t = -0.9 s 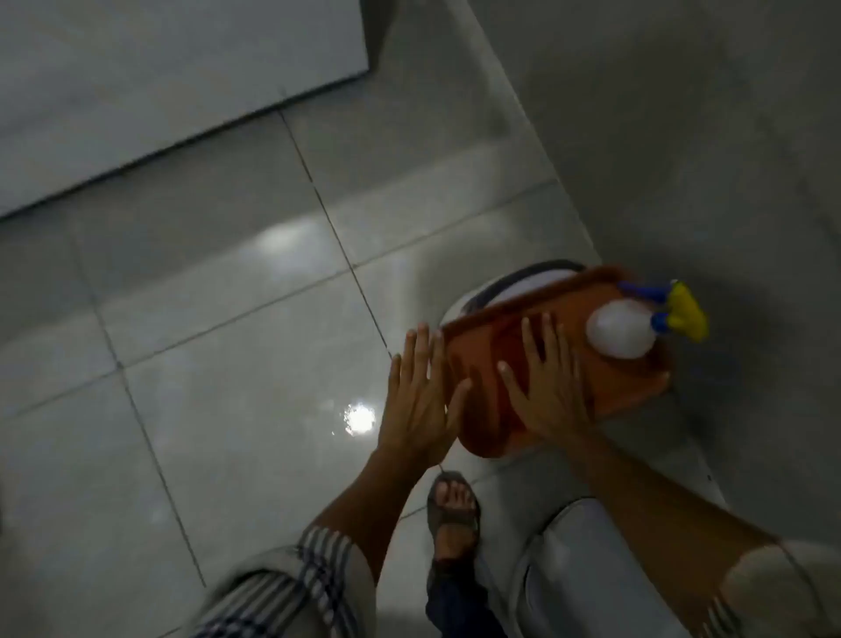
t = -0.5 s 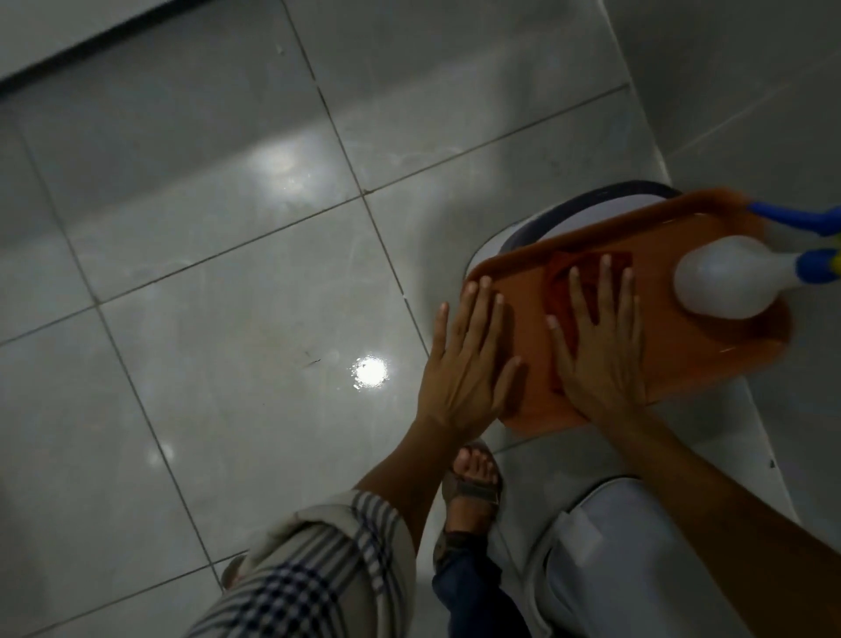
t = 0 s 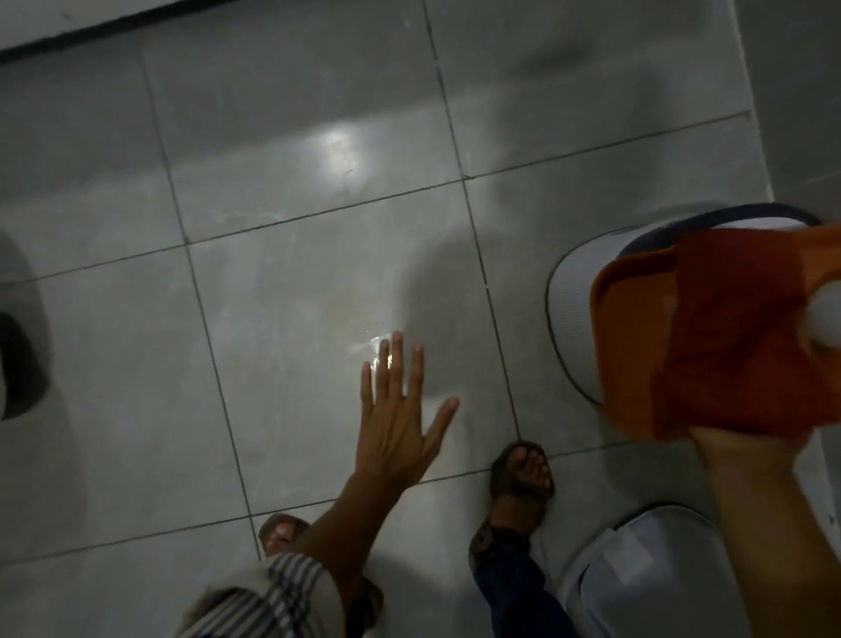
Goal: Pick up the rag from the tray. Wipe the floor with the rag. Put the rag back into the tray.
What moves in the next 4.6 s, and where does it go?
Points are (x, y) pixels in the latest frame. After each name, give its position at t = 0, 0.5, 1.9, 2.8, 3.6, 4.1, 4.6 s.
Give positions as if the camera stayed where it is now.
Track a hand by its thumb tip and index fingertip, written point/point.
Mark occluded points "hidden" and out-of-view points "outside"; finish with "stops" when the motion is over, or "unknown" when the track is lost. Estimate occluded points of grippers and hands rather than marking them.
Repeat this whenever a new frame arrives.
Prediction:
red cloth rag: (565, 349) (444, 365) (365, 317) (381, 286) (549, 306) (793, 336) (702, 341)
left hand: (449, 400)/(413, 344) (334, 396)/(299, 361) (315, 364)/(299, 335) (318, 361)/(297, 334) unknown

